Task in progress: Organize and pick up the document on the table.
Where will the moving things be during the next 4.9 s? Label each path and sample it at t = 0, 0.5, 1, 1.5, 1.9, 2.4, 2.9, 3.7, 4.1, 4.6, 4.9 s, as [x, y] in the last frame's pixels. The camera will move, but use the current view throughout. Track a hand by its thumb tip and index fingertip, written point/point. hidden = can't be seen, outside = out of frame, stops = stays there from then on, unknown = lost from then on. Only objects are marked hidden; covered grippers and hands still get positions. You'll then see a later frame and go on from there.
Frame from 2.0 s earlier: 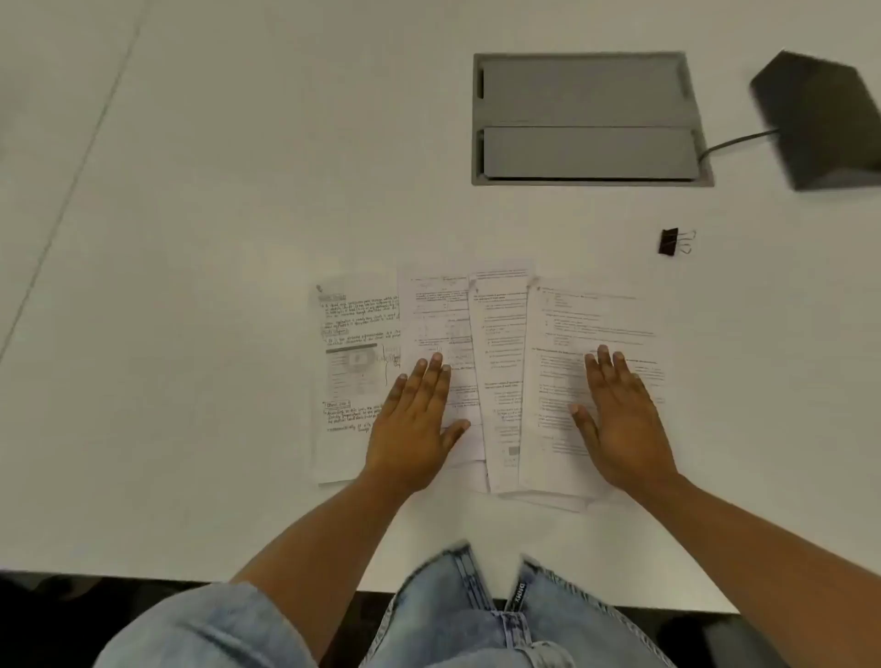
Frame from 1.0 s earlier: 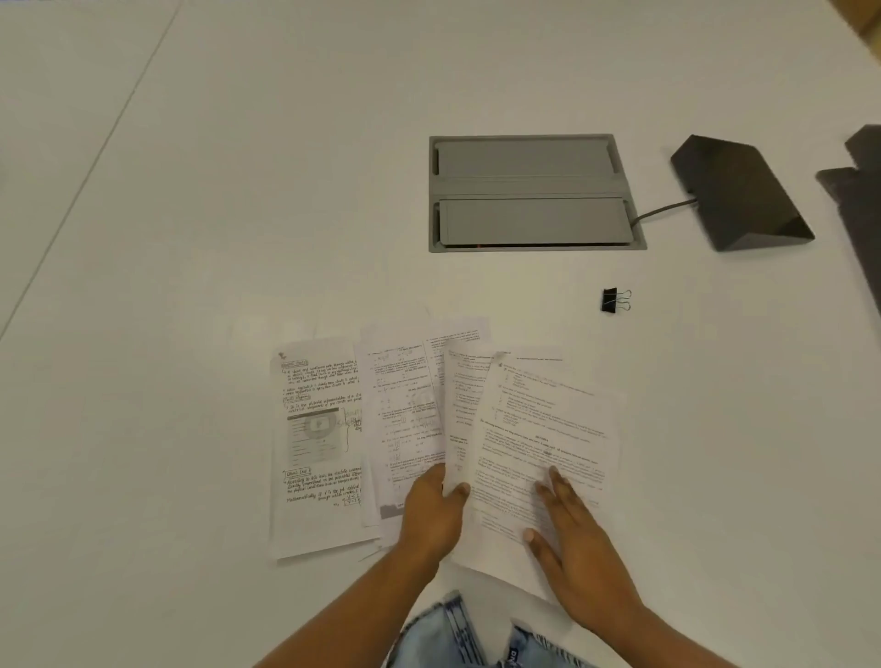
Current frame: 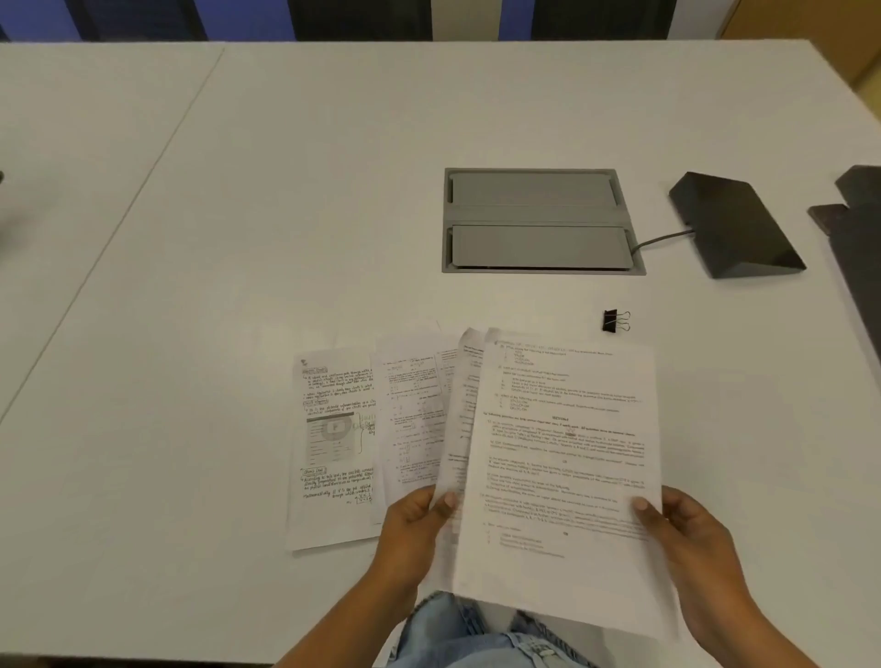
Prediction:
stapled printed question paper: [564, 475] [546, 483] [584, 498] [597, 506] [598, 499] [530, 569] hidden hidden hidden hidden hidden
two-column math worksheet: [416, 413] [416, 413] [441, 433] [445, 428] [390, 385] [512, 422] [521, 466] [516, 496] [553, 498] [589, 497] [600, 493]
printed document with small table: hidden hidden hidden hidden [390, 428] [390, 428] [390, 428] [390, 428] [390, 428] [419, 442] [394, 438]
left hand: [456, 496]/[468, 492] [415, 479]/[410, 484] [415, 509]/[395, 505] [421, 503]/[422, 501] [326, 471]/[331, 459] [403, 493]/[414, 484] [435, 446]/[423, 442] [451, 467]/[460, 450] [411, 468]/[363, 469] [403, 485]/[384, 477] [360, 483]/[357, 471]
right hand: [628, 497]/[630, 491] [593, 516]/[588, 497] [621, 527]/[624, 509] [641, 538]/[637, 520] [648, 535]/[643, 516] [582, 500]/[576, 482] [576, 500]/[559, 480] [584, 510]/[568, 490] [615, 525]/[603, 510] [652, 530]/[644, 515] [661, 532]/[651, 515]

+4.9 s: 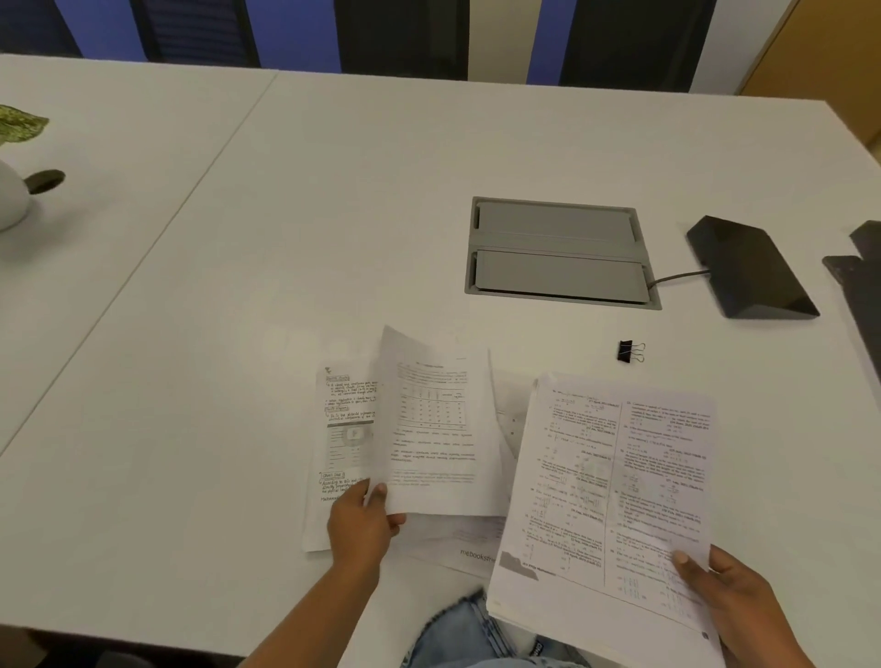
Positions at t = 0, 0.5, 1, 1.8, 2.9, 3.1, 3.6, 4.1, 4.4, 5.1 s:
two-column math worksheet: [613, 512] [629, 484] hidden hidden hidden hidden hidden hidden hidden hidden
printed document with small table: [438, 430] [551, 418] [593, 469] [549, 493] [574, 485] [549, 471] [483, 510] [512, 402] [482, 457] [374, 440]
handwritten notes with picture: [344, 448] [344, 448] [344, 448] [344, 448] [384, 449] [406, 450] hidden hidden hidden hidden
left hand: [378, 486]/[375, 475] [410, 497]/[417, 490] [446, 486]/[438, 486] [485, 484]/[485, 474] [333, 496]/[344, 485] [358, 508]/[373, 502] [455, 519]/[462, 509] [468, 395]/[469, 377] [462, 424]/[459, 413] [365, 456]/[370, 449]
right hand: [672, 558]/[661, 541] [637, 519]/[623, 502] [620, 503]/[600, 482] [621, 520]/[607, 501] [653, 525]/[649, 505] [633, 509]/[624, 487] [586, 494]/[571, 473] [567, 422]/[573, 397] [526, 439]/[541, 405] [520, 448]/[491, 454]

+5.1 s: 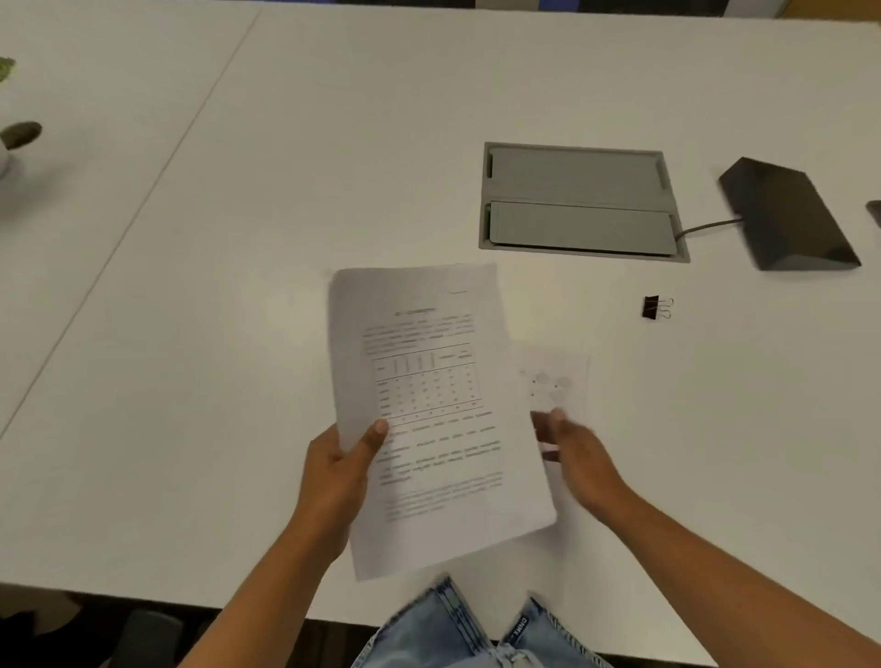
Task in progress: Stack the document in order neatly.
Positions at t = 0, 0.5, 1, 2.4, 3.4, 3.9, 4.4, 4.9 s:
printed document with small table: [429, 410] [382, 455] [356, 448] [280, 475] [296, 475] [305, 456] hidden hidden
sheets with long tabulated list: [482, 374] [482, 374] [533, 390] [456, 398] [449, 390] [480, 365] [352, 383] [373, 336]
left hand: [385, 421]/[389, 413] [337, 459]/[341, 456] [314, 455]/[317, 449] [241, 489]/[239, 477] [252, 488]/[254, 477] [265, 463]/[270, 452] [369, 410]/[370, 392] [342, 400]/[360, 389]
right hand: [547, 410]/[515, 416] [570, 470]/[582, 462] [599, 441]/[610, 439] [523, 442]/[552, 417] [532, 430]/[551, 421] [618, 439]/[615, 418] [571, 439]/[559, 417] [613, 420]/[594, 407]

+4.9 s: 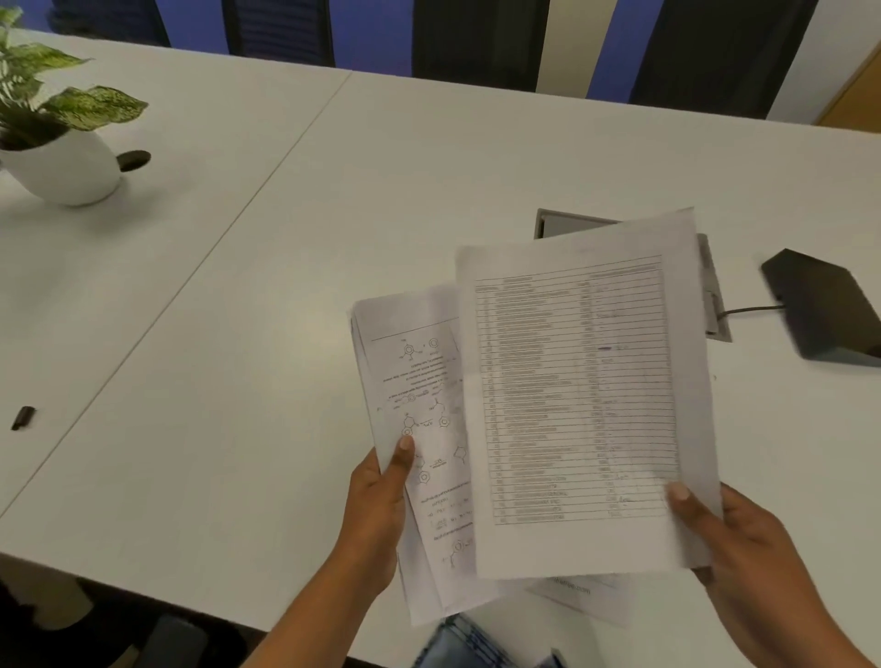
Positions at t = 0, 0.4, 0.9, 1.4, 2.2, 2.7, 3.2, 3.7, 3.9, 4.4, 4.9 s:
sheets with long tabulated list: [585, 399] [512, 432] [517, 456] [436, 464] [430, 467] [456, 460] [452, 423] hidden hidden hidden hidden
textbook page with small diagrams: [578, 595] [578, 595] [578, 595] [578, 595] [667, 506] [756, 487] [664, 457] [599, 454] [577, 467] [453, 477] [423, 484]
left hand: [413, 435]/[427, 426] [411, 432]/[446, 427] [446, 447]/[453, 437] [385, 469]/[381, 452] [383, 479]/[376, 457] [409, 471]/[413, 457] [468, 461]/[468, 450] [446, 440]/[480, 445] [460, 456]/[460, 445] [367, 487]/[370, 477] [348, 500]/[346, 495]
right hand: [671, 489]/[650, 474] [595, 492]/[622, 453] [584, 503]/[574, 478] [595, 577]/[607, 536] [678, 568]/[697, 572] [755, 570]/[748, 560] [651, 540]/[638, 518] [610, 547]/[594, 515] [594, 559]/[582, 524] [583, 475]/[604, 465] [587, 491]/[602, 494]

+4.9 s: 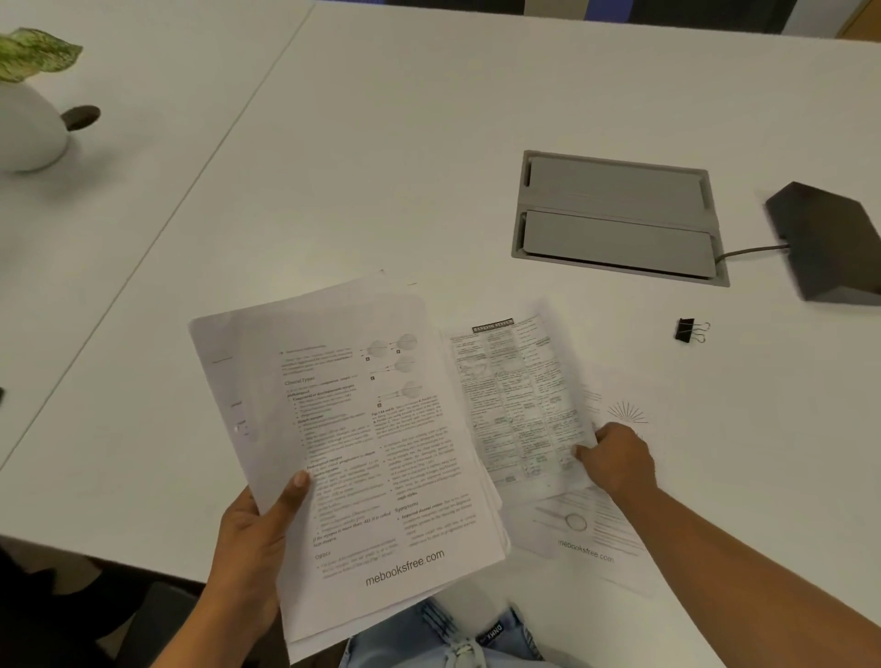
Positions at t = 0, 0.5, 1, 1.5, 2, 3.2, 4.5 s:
textbook page with small diagrams: [379, 455] [415, 434] [409, 437] hidden hidden hidden hidden
Banking System sheets: [520, 406] [591, 425] [635, 411] [588, 422] [541, 453] [571, 376] [726, 484]
left hand: [312, 471]/[313, 465] [356, 447]/[359, 438] [353, 446]/[352, 438] [398, 430]/[406, 420] [447, 433]/[455, 416] [520, 366]/[523, 339] [528, 449]/[434, 409]
right hand: [572, 447]/[587, 449] [650, 476]/[647, 478] [680, 494]/[688, 480] [645, 521]/[635, 478] [615, 460]/[597, 441] [591, 394]/[603, 364] [774, 529]/[765, 520]

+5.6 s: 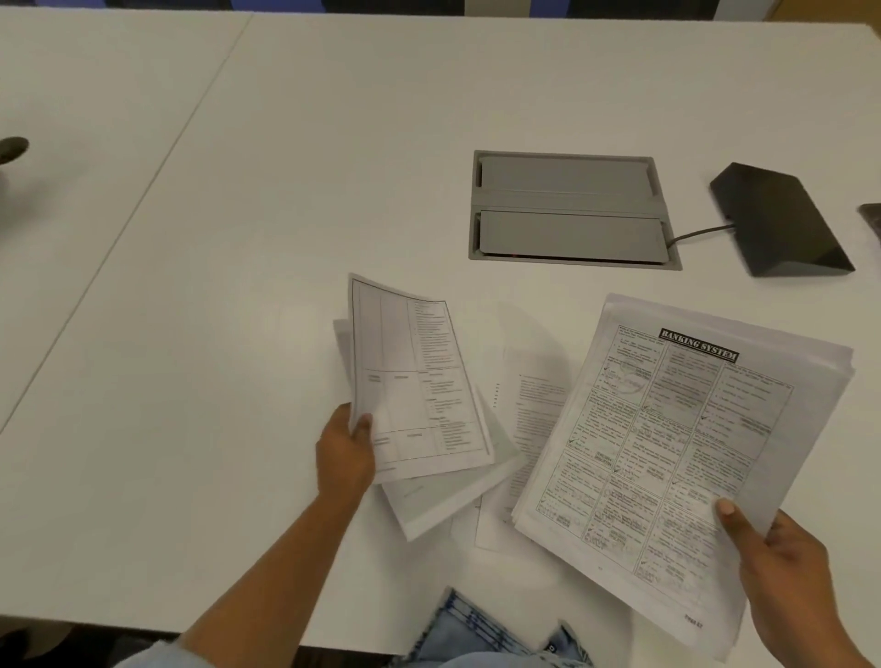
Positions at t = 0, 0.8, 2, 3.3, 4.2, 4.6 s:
bordered timetable sheets: [413, 379] [534, 405] [543, 422] [401, 479] [363, 484] [392, 487]
textbook page with eye illustrations: [563, 516] [563, 516] [563, 516] [563, 516] [601, 441] [600, 438]
left hand: [365, 416]/[351, 408] [444, 424]/[457, 426] [496, 401]/[483, 367] [352, 451]/[348, 446] [326, 453]/[324, 451] [390, 442]/[388, 430]
right hand: [719, 501]/[712, 494] [622, 473]/[609, 469] [571, 423]/[583, 383] [559, 490]/[628, 494] [625, 470]/[630, 461] [644, 478]/[633, 450]

